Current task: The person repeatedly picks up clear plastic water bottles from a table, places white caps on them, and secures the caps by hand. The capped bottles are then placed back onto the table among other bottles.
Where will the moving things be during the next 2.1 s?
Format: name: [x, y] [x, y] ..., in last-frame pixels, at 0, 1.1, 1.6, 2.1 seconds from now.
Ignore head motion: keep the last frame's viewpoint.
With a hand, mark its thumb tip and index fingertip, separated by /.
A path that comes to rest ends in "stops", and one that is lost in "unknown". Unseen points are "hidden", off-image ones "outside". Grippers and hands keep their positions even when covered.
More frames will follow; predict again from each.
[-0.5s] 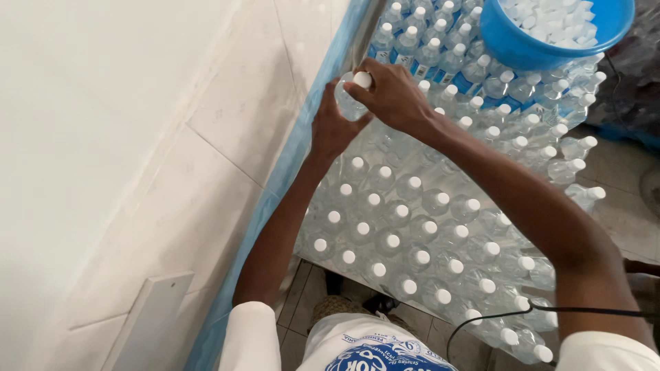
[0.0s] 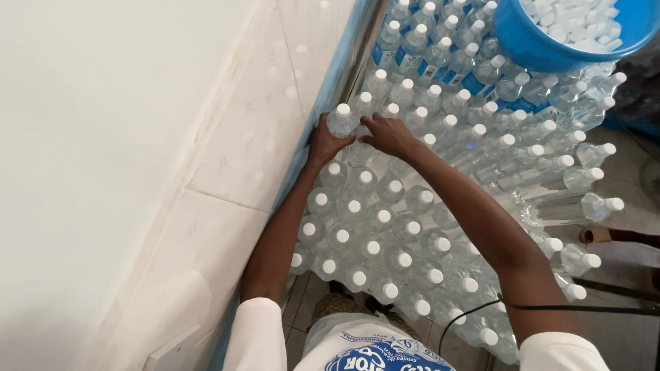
clear water bottle with white cap: [339, 127] [345, 158] [343, 157] [359, 171]
clear water bottle with white cap: hidden [414, 176] [419, 176] [470, 221]
left hand: [359, 136]/[336, 113] [357, 160]/[352, 124] [358, 156]/[356, 136] [461, 259]/[475, 202]
right hand: [361, 139]/[361, 120] [411, 177]/[410, 164] [416, 171]/[417, 158] [541, 189]/[524, 161]

